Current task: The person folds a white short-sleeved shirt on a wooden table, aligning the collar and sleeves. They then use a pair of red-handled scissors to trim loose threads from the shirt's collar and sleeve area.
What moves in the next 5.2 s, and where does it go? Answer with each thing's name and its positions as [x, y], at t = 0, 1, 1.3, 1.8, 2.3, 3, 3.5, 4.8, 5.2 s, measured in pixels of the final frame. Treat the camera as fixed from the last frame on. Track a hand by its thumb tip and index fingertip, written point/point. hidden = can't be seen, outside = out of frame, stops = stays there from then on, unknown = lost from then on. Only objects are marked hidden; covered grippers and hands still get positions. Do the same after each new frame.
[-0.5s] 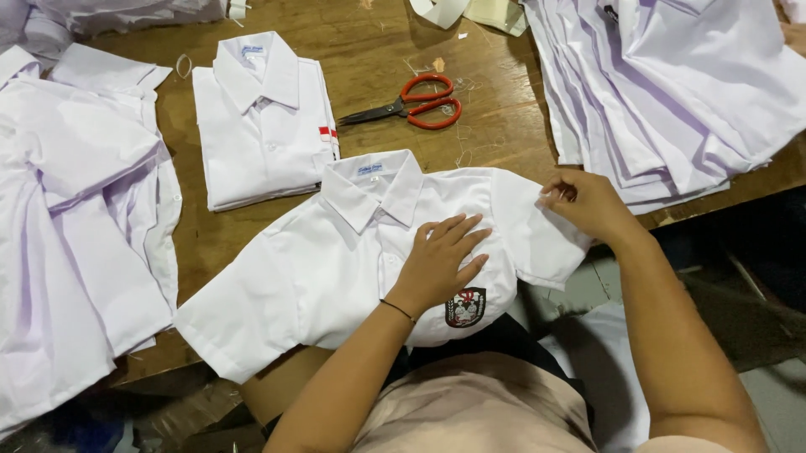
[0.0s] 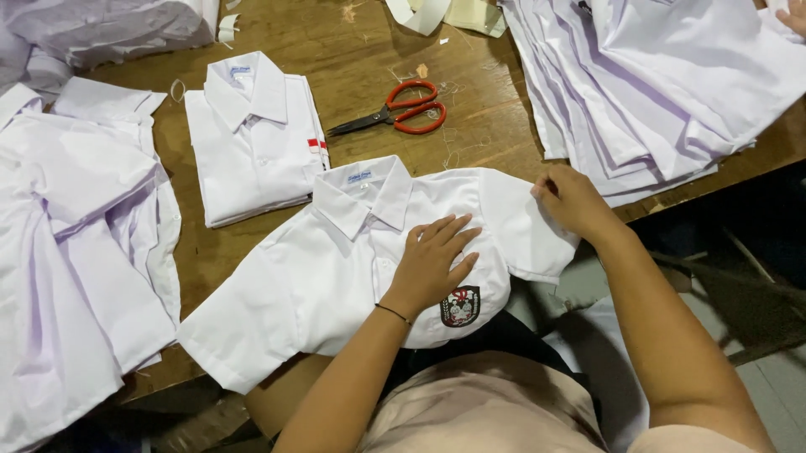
white short-sleeved shirt with chest badge: [378, 268] [378, 265] [378, 267] [393, 272] [379, 275] [377, 266] [373, 268] [359, 275] [362, 276]
red-handled scissors: [392, 113] [392, 113] [392, 113] [392, 113] [392, 113] [392, 113] [392, 113] [532, 179] [520, 190]
left hand: [476, 255]/[479, 233] [482, 256]/[487, 232] [483, 259]/[488, 234] [522, 275]/[531, 243] [506, 244]/[500, 226] [490, 240]/[488, 235] [465, 238]/[462, 238] [436, 227]/[430, 230] [438, 232]/[433, 234]
right hand: [540, 190]/[540, 187] [567, 271]/[558, 276] [590, 276]/[578, 290] [608, 267]/[594, 286] [500, 225]/[510, 236] [504, 255]/[498, 254] [466, 170]/[474, 165] [562, 186]/[541, 170] [544, 205]/[524, 185]

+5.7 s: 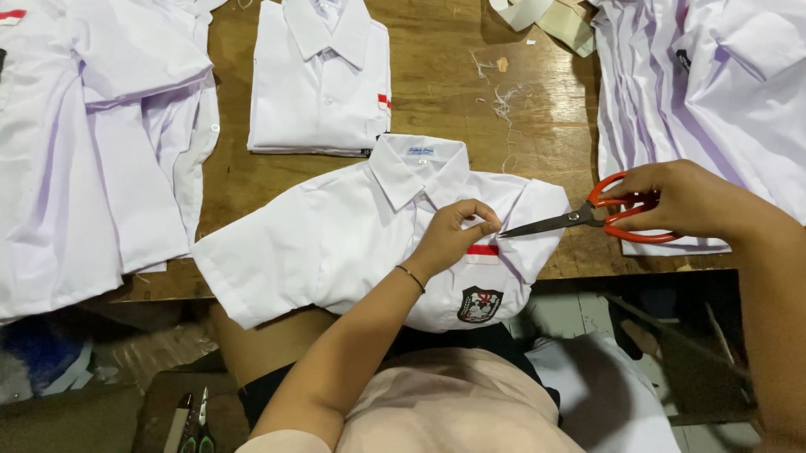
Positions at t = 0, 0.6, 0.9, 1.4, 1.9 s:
red-handled scissors: [592, 214] [591, 217] [592, 219] [603, 165] [555, 139]
left hand: [498, 225]/[496, 227] [501, 228]/[497, 231] [498, 224]/[494, 225] [485, 203]/[484, 205] [466, 190]/[474, 203]
right hand: [613, 232]/[598, 206] [613, 232]/[600, 206] [614, 233]/[603, 209] [610, 189]/[610, 162] [555, 160]/[569, 137]

